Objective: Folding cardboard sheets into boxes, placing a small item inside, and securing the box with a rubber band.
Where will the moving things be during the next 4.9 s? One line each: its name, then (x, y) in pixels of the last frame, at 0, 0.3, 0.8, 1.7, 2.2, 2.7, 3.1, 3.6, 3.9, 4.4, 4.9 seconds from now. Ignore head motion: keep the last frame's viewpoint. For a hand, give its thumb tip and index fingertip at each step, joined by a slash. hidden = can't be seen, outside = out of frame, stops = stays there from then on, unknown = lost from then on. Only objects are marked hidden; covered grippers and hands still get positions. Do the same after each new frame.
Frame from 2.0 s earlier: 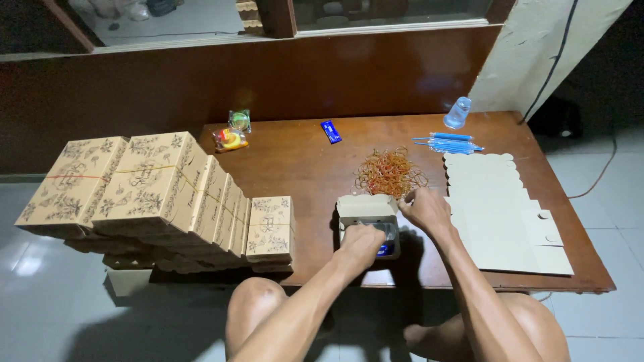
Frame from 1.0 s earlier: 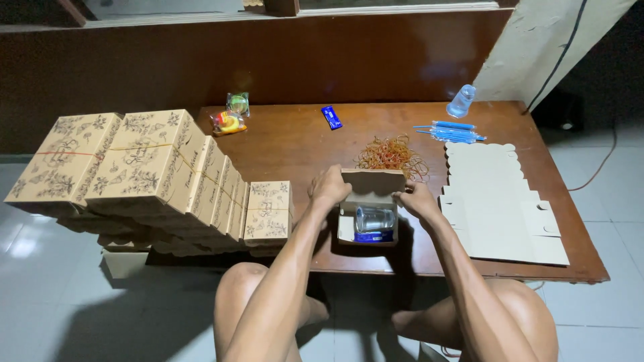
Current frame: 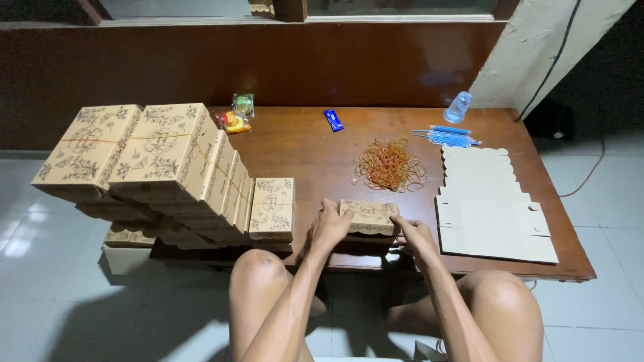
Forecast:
floral printed cardboard box: (367, 219) (369, 220) (368, 221) (366, 217) (372, 221) (383, 194) (390, 166) (360, 163) (359, 167) (359, 170) (362, 174)
left hand: (352, 210)/(336, 209) (356, 222)/(340, 225) (349, 221)/(337, 225) (352, 213)/(341, 208) (354, 214)/(349, 212) (369, 192)/(356, 185) (378, 162)/(362, 155) (358, 151)/(351, 158) (360, 155)/(353, 162) (357, 159)/(355, 162) (357, 149)/(364, 160)
right hand: (390, 216)/(402, 224) (391, 222)/(398, 232) (393, 225)/(399, 234) (391, 221)/(393, 217) (395, 220)/(399, 224) (391, 192)/(403, 204) (400, 155)/(398, 153) (391, 148)/(389, 163) (393, 182)/(400, 181) (394, 171)/(397, 172) (403, 155)/(403, 154)

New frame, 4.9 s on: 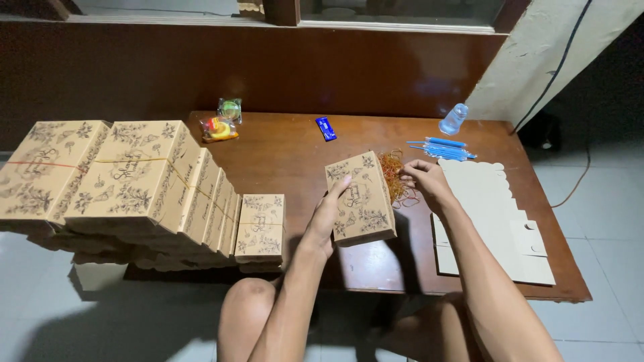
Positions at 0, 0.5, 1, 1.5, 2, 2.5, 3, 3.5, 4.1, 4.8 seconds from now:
floral printed cardboard box: (360, 199) (388, 254) (395, 257) (386, 236) (398, 265) (397, 261) (394, 248) (357, 204) (337, 194) (334, 192)
red rubber band: (401, 175) (419, 187) (395, 200) (396, 204) (397, 209) (394, 211) (389, 201) hidden hidden hidden
left hand: (356, 173)/(362, 182) (399, 240)/(399, 213) (399, 235)/(398, 220) (386, 218)/(379, 192) (412, 248)/(403, 234) (412, 239)/(402, 240) (403, 224)/(393, 224) (354, 183)/(357, 191) (322, 172)/(334, 177) (320, 171)/(329, 176)
right hand: (400, 171)/(400, 170) (419, 185)/(419, 181) (396, 199)/(392, 196) (402, 200)/(398, 193) (393, 197)/(406, 207) (394, 208)/(415, 216) (395, 192)/(394, 198) (387, 189)/(390, 198) (384, 184)/(384, 180) (385, 186)/(386, 186)

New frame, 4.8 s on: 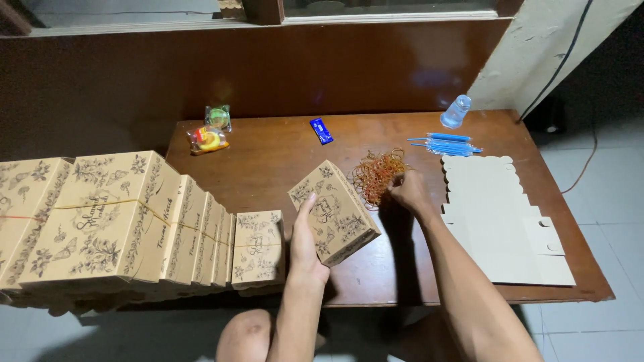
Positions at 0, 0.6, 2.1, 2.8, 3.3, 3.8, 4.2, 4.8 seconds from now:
floral printed cardboard box: (334, 212) (337, 215) (350, 223) (418, 311) (414, 299) (399, 274) (407, 304) (384, 262)
red rubber band: hidden (397, 189) (403, 174) (411, 240) (410, 222) (403, 235) (398, 244) (395, 233)
left hand: (316, 192)/(327, 193) (318, 196)/(331, 196) (342, 201)/(346, 205) (433, 303)/(414, 240) (426, 273)/(411, 251) (421, 272)/(405, 252) (416, 280)/(413, 281) (394, 233)/(385, 240)
right hand: (388, 189)/(388, 189) (391, 187)/(396, 189) (401, 170)/(400, 166) (414, 238)/(411, 234) (419, 211)/(420, 215) (406, 216)/(413, 219) (397, 227)/(438, 239) (406, 225)/(439, 240)

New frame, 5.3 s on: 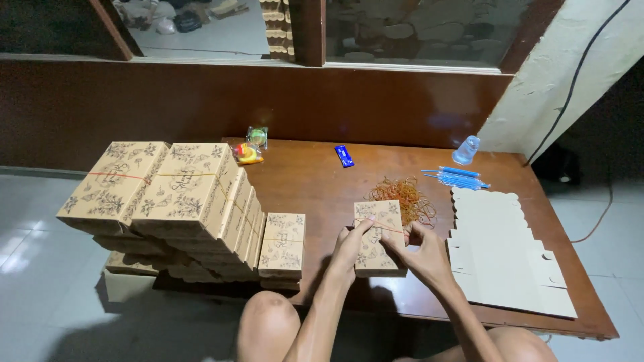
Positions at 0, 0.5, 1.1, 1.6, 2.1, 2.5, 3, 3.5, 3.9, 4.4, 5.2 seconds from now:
floral printed cardboard box: (379, 237) (391, 239) (404, 226) (390, 232) (413, 215) (398, 213) (392, 218) (385, 214) (392, 216) (397, 210) (287, 233)
red rubber band: (383, 227) (391, 226) (401, 220) (387, 228) (413, 211) (399, 208) (397, 212) (390, 209) (397, 211) (399, 207) (287, 228)
left hand: (385, 217)/(367, 229) (406, 217)/(363, 218) (381, 215)/(384, 234) (379, 217)/(372, 221) (408, 234)/(384, 213) (386, 225)/(360, 212) (378, 218)/(349, 202) (370, 213)/(346, 207) (382, 222)/(352, 208) (350, 220)/(358, 230) (394, 258)/(393, 264)
right hand: (385, 239)/(405, 245) (396, 224)/(400, 221) (412, 218)/(407, 218) (398, 232)/(399, 219) (426, 218)/(424, 210) (412, 217)/(410, 218) (404, 223)/(394, 230) (395, 225)/(391, 229) (390, 229)/(392, 235) (401, 222)/(411, 225) (300, 240)/(310, 233)

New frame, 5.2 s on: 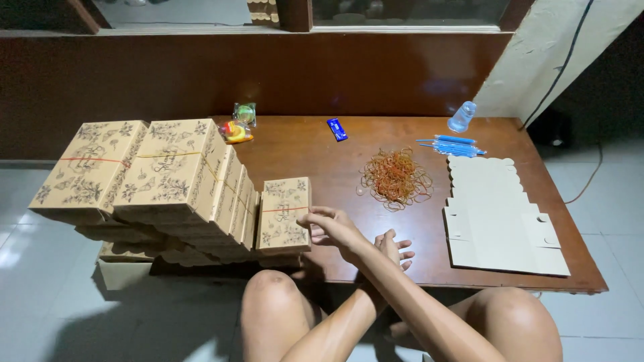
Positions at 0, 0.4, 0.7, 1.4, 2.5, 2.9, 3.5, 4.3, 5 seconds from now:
floral printed cardboard box: (285, 214) (272, 211) stops
red rubber band: (284, 209) (271, 205) stops
flat die-cut cardboard sheet: (498, 215) (498, 215) (498, 215) (498, 215) (499, 215) (499, 213) (502, 212) (501, 209) (510, 203)
left hand: (393, 232)/(392, 238) (393, 230)/(394, 235) (393, 228)/(394, 232) (382, 217)/(384, 220) (379, 217)/(380, 222) stops
right hand: (299, 221)/(308, 213) (283, 213)/(292, 213) (280, 215)/(295, 210) (407, 213)/(417, 199) (483, 258)/(461, 221) (483, 236)/(479, 233) (491, 240)/(489, 239) (495, 227)/(494, 217) (517, 212)/(524, 201)

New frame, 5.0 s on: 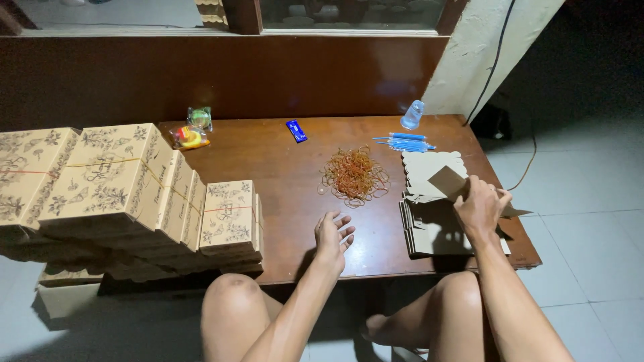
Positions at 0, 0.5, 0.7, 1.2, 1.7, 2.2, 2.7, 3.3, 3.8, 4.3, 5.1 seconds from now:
flat die-cut cardboard sheet: (458, 191) (451, 200) (449, 199) (450, 201) (451, 202) (451, 203) (452, 203) (455, 197) (375, 209) (365, 211) (349, 211)
left hand: (338, 211)/(337, 217) (341, 213)/(342, 218) (343, 212)/(343, 218) (343, 214)/(344, 218) (343, 213)/(343, 218) (343, 213)/(343, 218) (345, 213)/(346, 217) (347, 215)/(349, 217) (350, 204)/(351, 210) (331, 227)/(329, 221) (309, 229)/(296, 243)
right hand: (464, 199)/(469, 188) (438, 229)/(433, 217) (424, 216)/(424, 206) (430, 231)/(405, 205) (427, 228)/(406, 205) (415, 225)/(427, 201) (438, 208)/(445, 186) (433, 198)/(436, 188) (344, 227)/(345, 221) (331, 257)/(342, 216) (348, 252)/(344, 248)

